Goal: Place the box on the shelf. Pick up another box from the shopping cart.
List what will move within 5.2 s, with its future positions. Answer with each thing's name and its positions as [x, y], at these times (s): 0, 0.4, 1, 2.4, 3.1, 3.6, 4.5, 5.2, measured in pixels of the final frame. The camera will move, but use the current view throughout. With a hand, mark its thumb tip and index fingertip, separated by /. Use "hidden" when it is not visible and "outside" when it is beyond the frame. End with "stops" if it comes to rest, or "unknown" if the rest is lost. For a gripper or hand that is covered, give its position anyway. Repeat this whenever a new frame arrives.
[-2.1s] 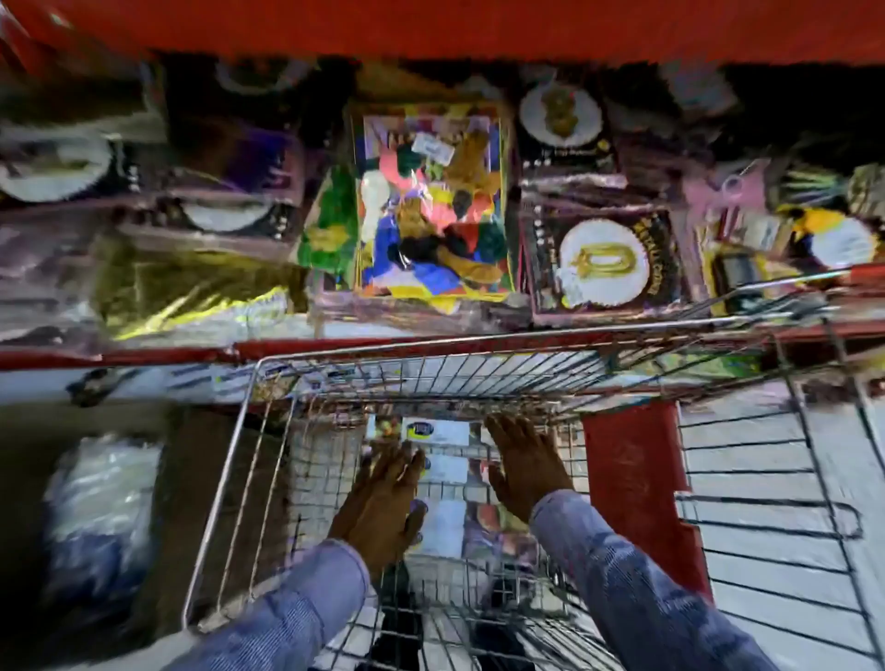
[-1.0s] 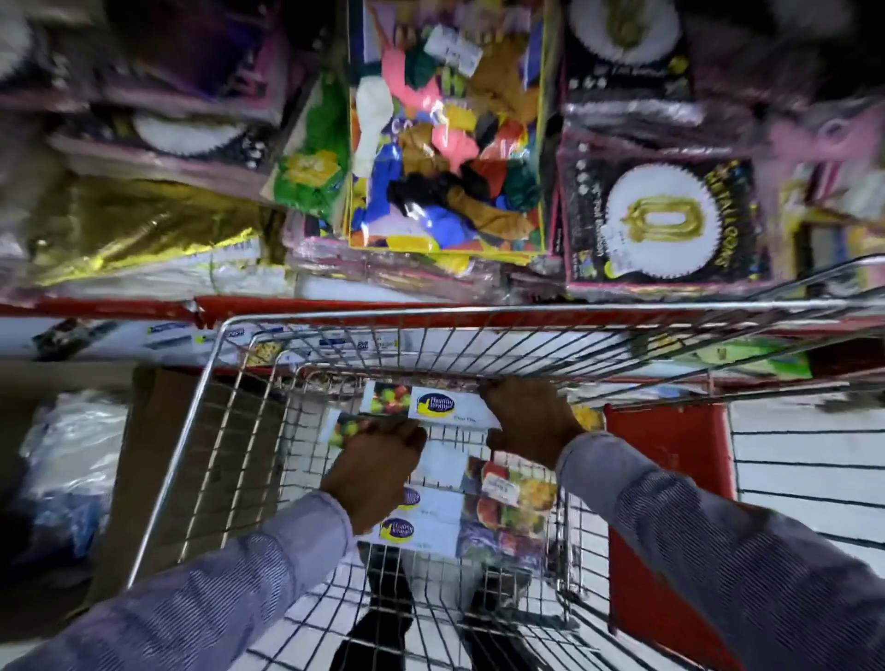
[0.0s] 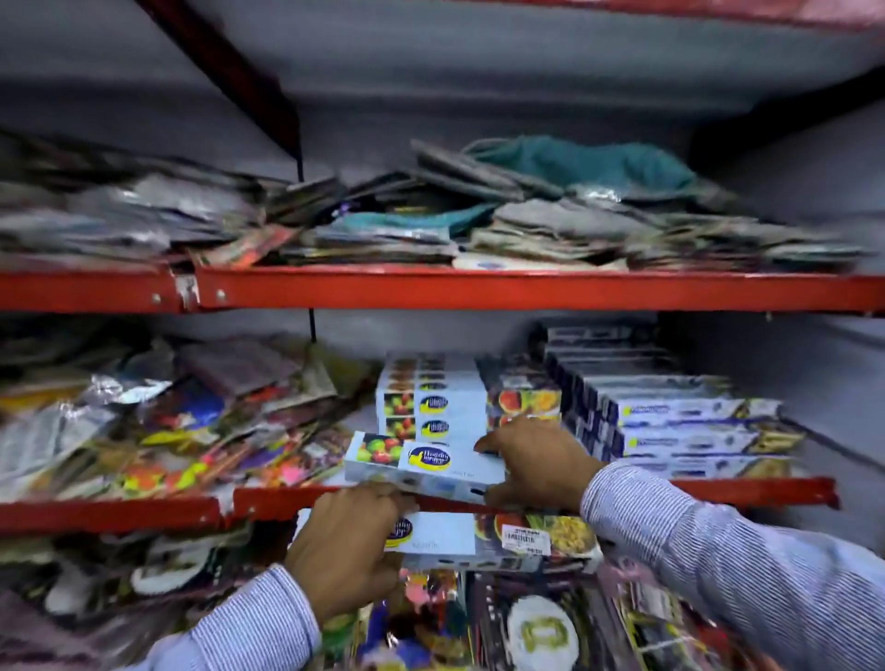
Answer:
light blue cling film box: [467, 470] [470, 429] [466, 406] stops
light blue cling film box: [448, 538] [436, 501] [436, 497] [475, 455] stops
left hand: [400, 564]/[420, 500] [416, 509]/[431, 463] [412, 506]/[429, 459] [440, 457]/[457, 433] [446, 475]/[448, 431] outside outside outside
right hand: [478, 495]/[475, 447] [479, 439]/[475, 407] [481, 432]/[469, 409] [494, 443]/[493, 417] [491, 453]/[494, 408] outside/[512, 616] outside outside

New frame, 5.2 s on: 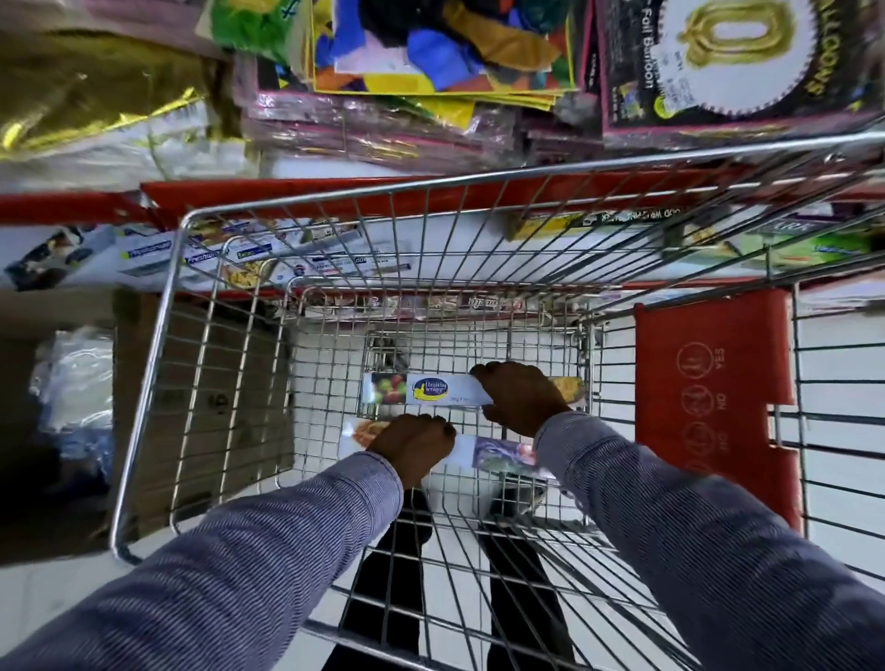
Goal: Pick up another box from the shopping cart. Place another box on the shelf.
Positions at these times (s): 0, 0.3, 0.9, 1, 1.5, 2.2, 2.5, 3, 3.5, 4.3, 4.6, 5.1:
light blue cling film box: [472, 390] [488, 341] hidden hidden hidden hidden hidden hidden hidden hidden hidden hidden
light blue cling film box: [449, 448] [468, 436] hidden hidden hidden hidden hidden hidden hidden hidden hidden hidden
left hand: [420, 439]/[434, 430] [434, 432]/[457, 395] unknown
right hand: [488, 407]/[478, 373] [502, 372]/[491, 322] unknown

